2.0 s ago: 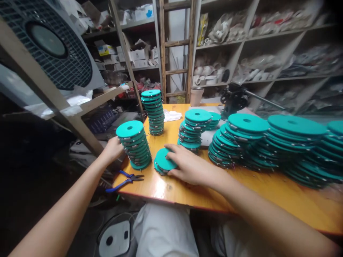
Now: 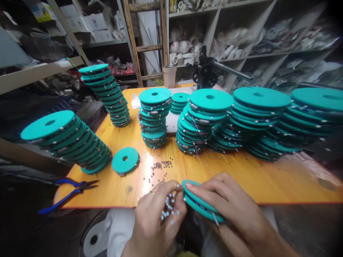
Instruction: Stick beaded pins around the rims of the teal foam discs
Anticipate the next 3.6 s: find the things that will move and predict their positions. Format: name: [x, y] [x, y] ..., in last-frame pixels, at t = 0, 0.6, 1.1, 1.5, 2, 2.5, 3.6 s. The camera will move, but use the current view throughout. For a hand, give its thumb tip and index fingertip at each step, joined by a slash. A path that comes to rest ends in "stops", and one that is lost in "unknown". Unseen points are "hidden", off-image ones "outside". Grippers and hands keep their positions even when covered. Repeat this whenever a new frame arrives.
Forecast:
teal foam disc: [203, 201] [201, 171] [201, 171] [201, 171] [201, 171] [201, 171] [160, 177]
bunch of beaded pins: [169, 206] [160, 184] [159, 176] [162, 183] [162, 182] [169, 186] [65, 210]
left hand: [180, 193]/[182, 194] [177, 183]/[176, 189] [168, 177]/[171, 185] [168, 181]/[175, 185] [168, 181]/[174, 185] [171, 185]/[176, 192] [88, 200]/[98, 191]
right hand: [209, 202]/[189, 184] [190, 186]/[180, 180] [190, 180]/[183, 181] [190, 182]/[184, 183] [189, 183]/[183, 183] [184, 186]/[181, 186] [165, 192]/[158, 178]

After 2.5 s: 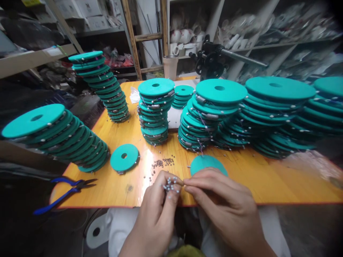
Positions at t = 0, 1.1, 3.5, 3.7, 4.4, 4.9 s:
teal foam disc: [208, 171] [162, 178] [131, 131] stops
teal foam disc: [124, 157] [124, 157] [223, 198] [219, 202] [210, 195] [203, 191]
bunch of beaded pins: [171, 186] [57, 215] hidden [181, 227] [167, 179] [157, 177]
left hand: [173, 185]/[178, 193] [83, 203]/[94, 193] unknown
right hand: [188, 186]/[184, 187] [167, 195]/[160, 179] [202, 220]/[231, 207] [201, 238]/[227, 210] unknown

